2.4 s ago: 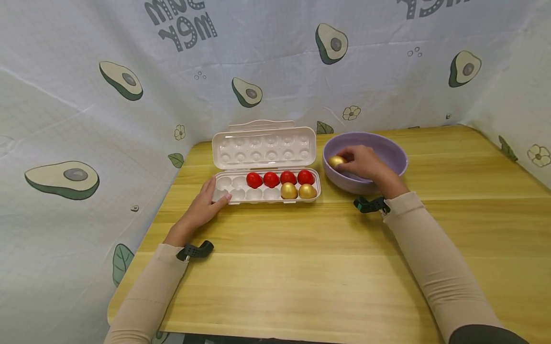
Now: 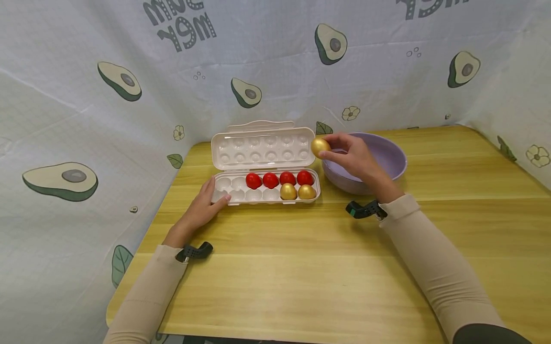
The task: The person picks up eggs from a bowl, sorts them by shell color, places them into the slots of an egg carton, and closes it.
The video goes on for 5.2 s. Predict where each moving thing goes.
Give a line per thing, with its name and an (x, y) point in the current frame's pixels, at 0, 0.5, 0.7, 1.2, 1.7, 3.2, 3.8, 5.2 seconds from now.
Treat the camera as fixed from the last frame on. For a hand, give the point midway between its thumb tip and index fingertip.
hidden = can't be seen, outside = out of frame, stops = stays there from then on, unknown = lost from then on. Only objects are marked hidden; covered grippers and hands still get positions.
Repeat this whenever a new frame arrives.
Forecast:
golden egg: (321, 147) (311, 153) (306, 156) (293, 161) (282, 166) (271, 183) (271, 187) (270, 192)
right hand: (332, 147) (322, 152) (317, 155) (304, 161) (292, 166) (278, 186) stops

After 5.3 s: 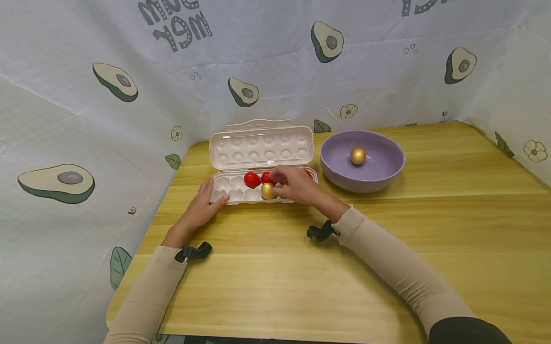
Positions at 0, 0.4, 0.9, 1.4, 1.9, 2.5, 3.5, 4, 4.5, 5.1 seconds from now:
right hand: (280, 185) (285, 176) (301, 157) (323, 144) (339, 137) (351, 133) (362, 137) (363, 141) (363, 144) (362, 149)

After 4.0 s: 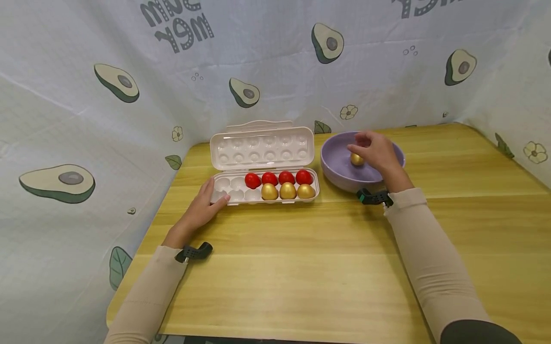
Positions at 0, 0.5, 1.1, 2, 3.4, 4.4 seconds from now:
golden egg: (357, 159) (357, 159) (354, 160) (345, 166) (342, 158) (329, 139)
right hand: (363, 141) (363, 145) (362, 149) (356, 164) (355, 156) (341, 133)

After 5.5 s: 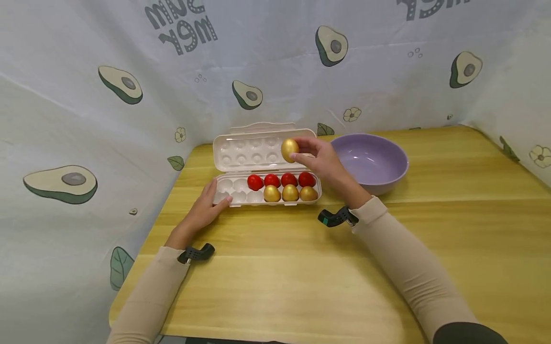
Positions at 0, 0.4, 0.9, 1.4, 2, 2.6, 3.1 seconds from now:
golden egg: (290, 150) (272, 155) (260, 169) (257, 179) (254, 187) (255, 193) (253, 195)
right hand: (300, 147) (283, 152) (269, 166) (265, 180) (263, 188) (264, 194) (265, 193)

